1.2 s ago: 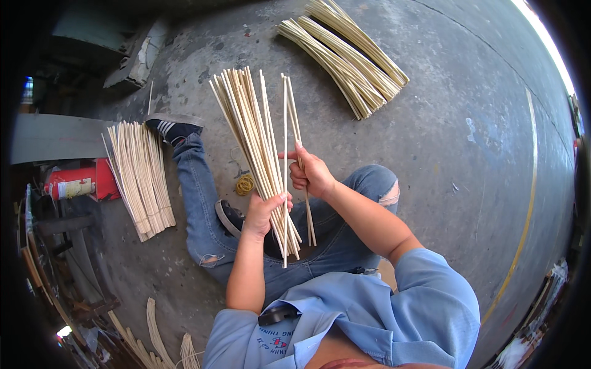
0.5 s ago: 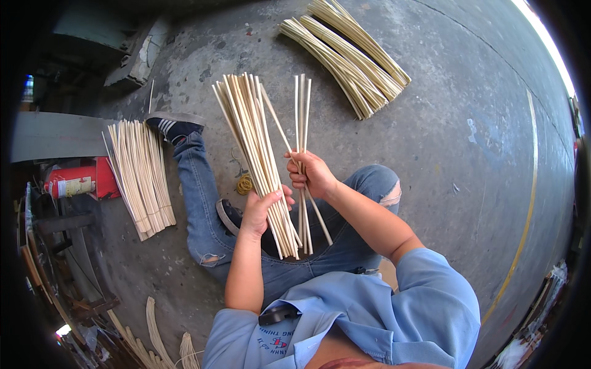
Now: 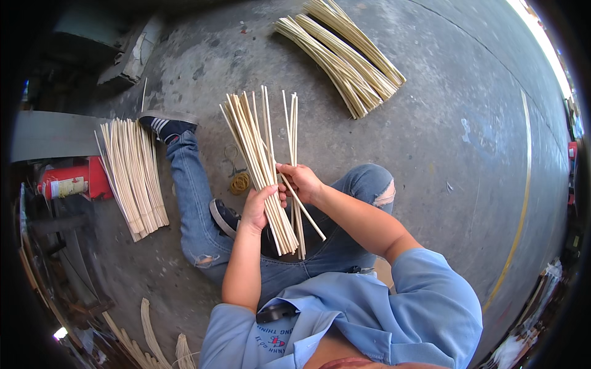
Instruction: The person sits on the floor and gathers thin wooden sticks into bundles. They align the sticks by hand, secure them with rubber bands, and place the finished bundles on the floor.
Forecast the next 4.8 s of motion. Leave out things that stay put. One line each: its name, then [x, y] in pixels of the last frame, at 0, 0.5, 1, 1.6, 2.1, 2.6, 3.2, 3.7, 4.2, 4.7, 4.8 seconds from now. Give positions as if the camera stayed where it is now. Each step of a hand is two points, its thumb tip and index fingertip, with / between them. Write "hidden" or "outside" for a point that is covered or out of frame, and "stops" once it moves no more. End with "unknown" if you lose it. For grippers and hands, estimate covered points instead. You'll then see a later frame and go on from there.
bundle of thin wooden sticks: [265, 175] [267, 176] [269, 174] [273, 175] [273, 173] [276, 175] stops
right hand: [278, 163]/[274, 172] [278, 166]/[279, 170] [274, 171]/[274, 174] [274, 173]/[275, 179] [275, 172]/[279, 177] [279, 173]/[278, 178] stops

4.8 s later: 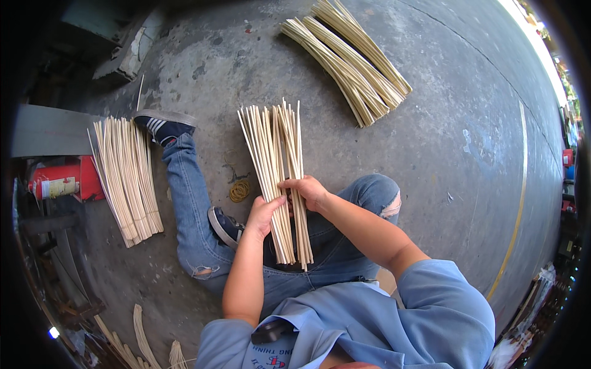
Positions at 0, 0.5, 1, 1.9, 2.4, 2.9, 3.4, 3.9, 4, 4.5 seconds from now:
left hand: [283, 195]/[286, 192] [283, 196]/[285, 192] [288, 196]/[287, 188] [281, 191]/[282, 187] [277, 191]/[278, 186] [282, 191]/[282, 186] [281, 192]/[281, 192] [279, 191]/[280, 190] [272, 190]/[273, 192] [270, 190]/[273, 189]

